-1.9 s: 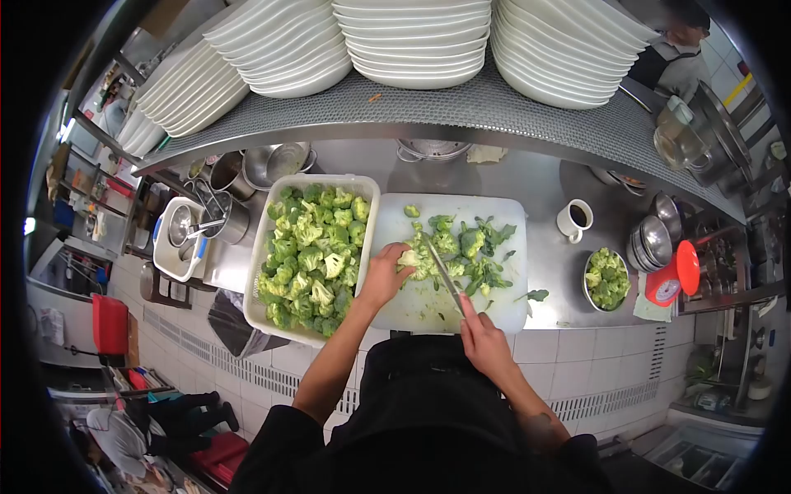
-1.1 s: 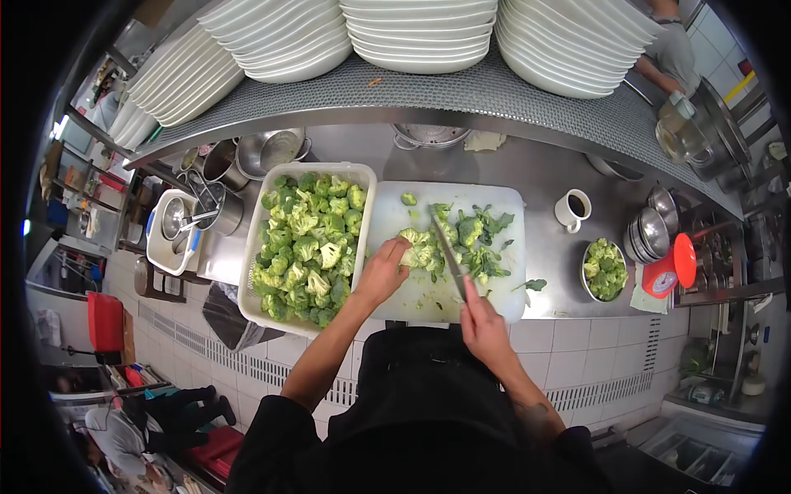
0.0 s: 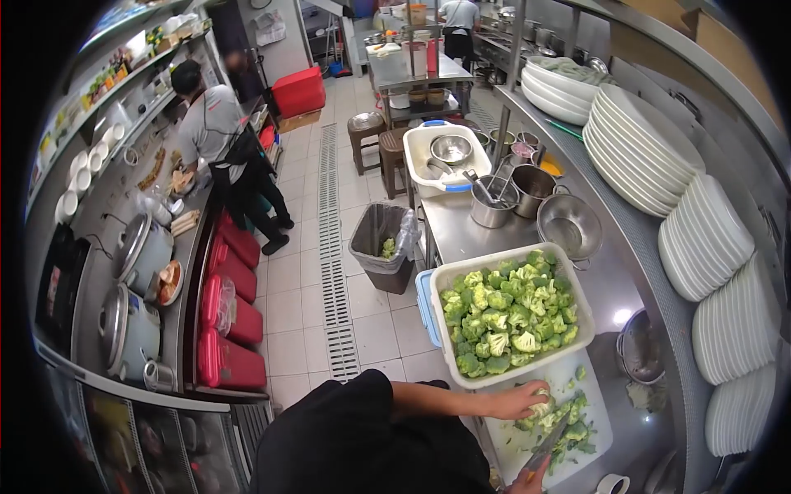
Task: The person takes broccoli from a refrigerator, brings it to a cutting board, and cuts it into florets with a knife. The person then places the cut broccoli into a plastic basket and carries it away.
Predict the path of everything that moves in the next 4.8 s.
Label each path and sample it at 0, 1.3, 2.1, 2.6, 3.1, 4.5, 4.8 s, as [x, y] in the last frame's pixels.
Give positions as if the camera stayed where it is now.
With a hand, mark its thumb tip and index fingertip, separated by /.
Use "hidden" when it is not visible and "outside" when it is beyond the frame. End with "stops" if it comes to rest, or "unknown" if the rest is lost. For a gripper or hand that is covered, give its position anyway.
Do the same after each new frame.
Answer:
knife with orange handle: [544, 450] [528, 443] [531, 449] [519, 455] [533, 438] [538, 421] [561, 445]
large broccoli piece: [541, 409] [556, 407] [552, 404] [561, 398] [543, 413] [542, 404] [542, 404]
left hand: [531, 416]/[542, 404] [533, 408]/[545, 392] [527, 405]/[541, 390] [535, 402]/[536, 393] [514, 413]/[528, 400] [427, 245]/[414, 221] [512, 363]/[529, 350]
right hand: [524, 475]/[543, 462] [510, 467]/[533, 451] [515, 472]/[538, 456] [500, 485]/[523, 468] [516, 464]/[521, 466] [524, 440]/[525, 446] [541, 456]/[540, 463]

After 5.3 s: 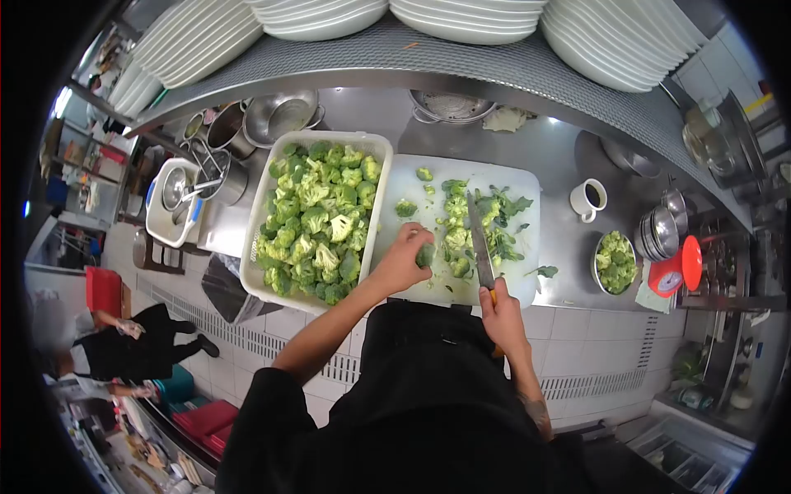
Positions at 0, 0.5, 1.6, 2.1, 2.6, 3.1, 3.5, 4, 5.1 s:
knife with orange handle: [482, 257] [443, 265] [421, 268] [467, 261] [490, 256] [532, 240] [529, 247] [509, 263] [434, 277]
large broccoli piece: [424, 254] [419, 256] [414, 270] [418, 261] [422, 250] hidden hidden hidden hidden
small broccoli floret: hidden hidden hidden hidden hidden [457, 207] [457, 207] [439, 209] [419, 256]
left hand: [424, 268]/[432, 243] [410, 266]/[404, 251] [409, 281]/[403, 273] [437, 267]/[438, 236] [422, 262]/[421, 242] [310, 195]/[295, 175] [435, 203]/[441, 187] [440, 224]/[436, 208] [412, 263]/[404, 261]
right hand: [483, 291]/[492, 290] [454, 293]/[463, 290] [437, 299]/[445, 296] [469, 288]/[477, 289] [489, 288]/[498, 293] [526, 259]/[540, 254] [521, 272]/[533, 267] [509, 298]/[518, 291] [457, 316]/[450, 283]

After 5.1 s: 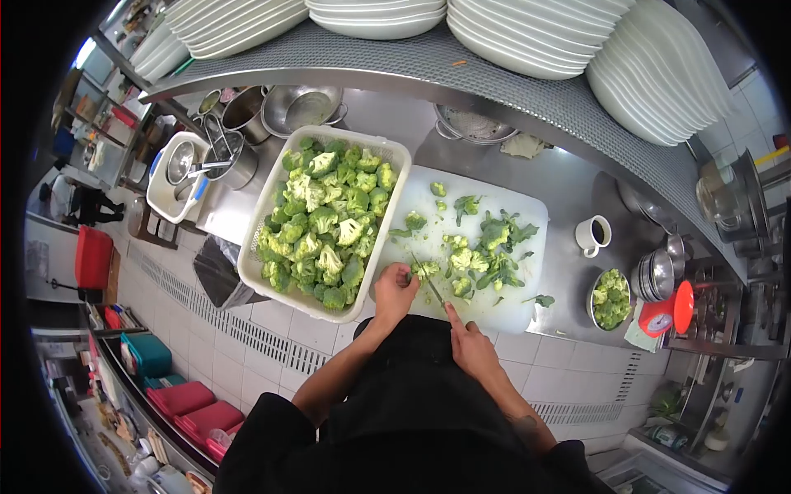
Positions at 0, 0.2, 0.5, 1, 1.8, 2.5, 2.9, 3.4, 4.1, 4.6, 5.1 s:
knife with orange handle: [436, 294] [436, 295] [450, 296] [493, 299] [505, 298] [507, 296] [511, 292] [521, 297] stops
handful of cut broccoli florets: [465, 259] [465, 259] [465, 259] [465, 259] [465, 259] [465, 259] [465, 259] [465, 259] [480, 263] [470, 265] [340, 163]
left hand: [415, 277]/[408, 274] [417, 279]/[411, 275] [424, 280]/[417, 265] [428, 228]/[424, 203] [444, 189]/[444, 180] [448, 191]/[452, 177] [447, 187]/[446, 182] [404, 178]/[406, 157] [475, 285]/[484, 248] [472, 273]/[482, 259] [370, 183]/[362, 160]
right hand: [453, 335]/[451, 302] [452, 332]/[449, 300] [464, 336]/[466, 306] [495, 338]/[505, 309] [507, 338]/[518, 307] [508, 338]/[520, 309] [512, 335]/[525, 306] [518, 339]/[533, 311] [518, 335]/[532, 307] [520, 333]/[536, 306] [517, 339]/[532, 312]

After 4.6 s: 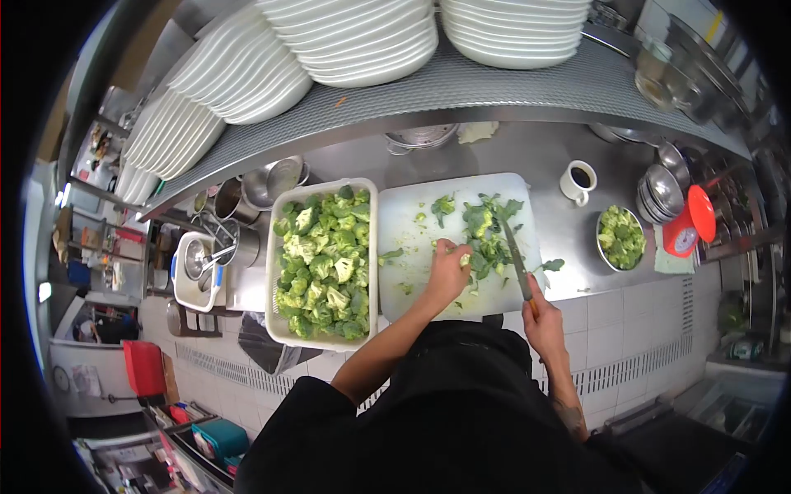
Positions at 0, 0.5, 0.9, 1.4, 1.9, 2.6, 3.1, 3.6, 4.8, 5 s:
knife with orange handle: [519, 267] [517, 269] [521, 272] [531, 272] [526, 272] [495, 263] [448, 255] [460, 267] [493, 239] [493, 239]
handful of cut broccoli florets: [460, 259] [310, 216] hidden hidden hidden hidden hidden hidden hidden hidden
dark green broccoli floret: [478, 221] [478, 221] [478, 221] [478, 221] [478, 221] [440, 253] [436, 271] [434, 266] hidden hidden
left hand: [465, 265]/[469, 250] [340, 223]/[326, 206] [421, 249]/[420, 231] [457, 269]/[467, 246] [359, 212]/[333, 189] [447, 259]/[436, 242] [433, 280]/[422, 270] [439, 276]/[425, 257] [350, 274]/[338, 256] [321, 282]/[312, 261]
right hand: [528, 306]/[532, 274] [527, 312]/[532, 281] [531, 315]/[537, 285] [536, 315]/[540, 285] [535, 314]/[540, 285] [509, 301]/[510, 269] [465, 300]/[458, 268] [478, 306]/[469, 275] [443, 211]/[438, 201] [430, 211]/[430, 199]

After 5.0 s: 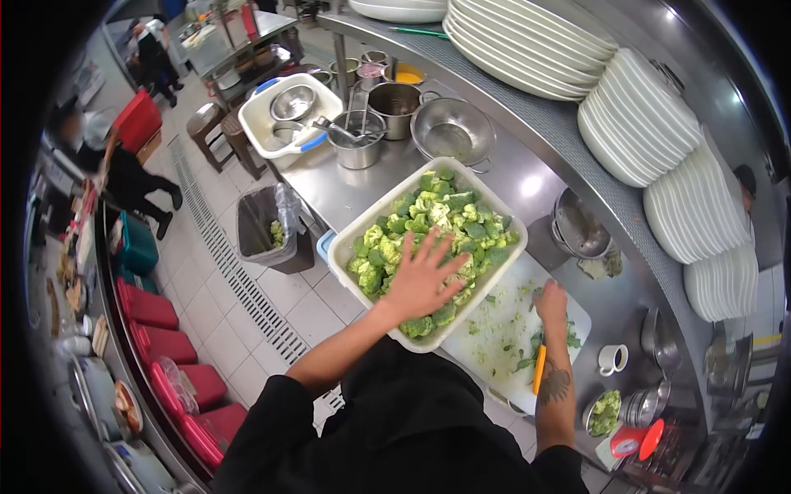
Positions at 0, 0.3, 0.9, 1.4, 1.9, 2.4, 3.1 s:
white plastic basket of broccoli florets: [428, 251] [428, 251] [430, 250] [433, 255] [499, 302] [450, 249] [444, 242]
left hand: [462, 281]/[464, 254] [402, 228]/[399, 209] [345, 250]/[353, 235] [325, 266]/[335, 248] [331, 257]/[344, 237] [367, 178]/[399, 171] [404, 170]/[433, 172]
right hand: [538, 295]/[545, 287] [525, 269]/[537, 270] [480, 288]/[484, 291] [488, 283]/[491, 273] [550, 377]/[552, 365] [445, 315]/[444, 310] [415, 304]/[412, 299]

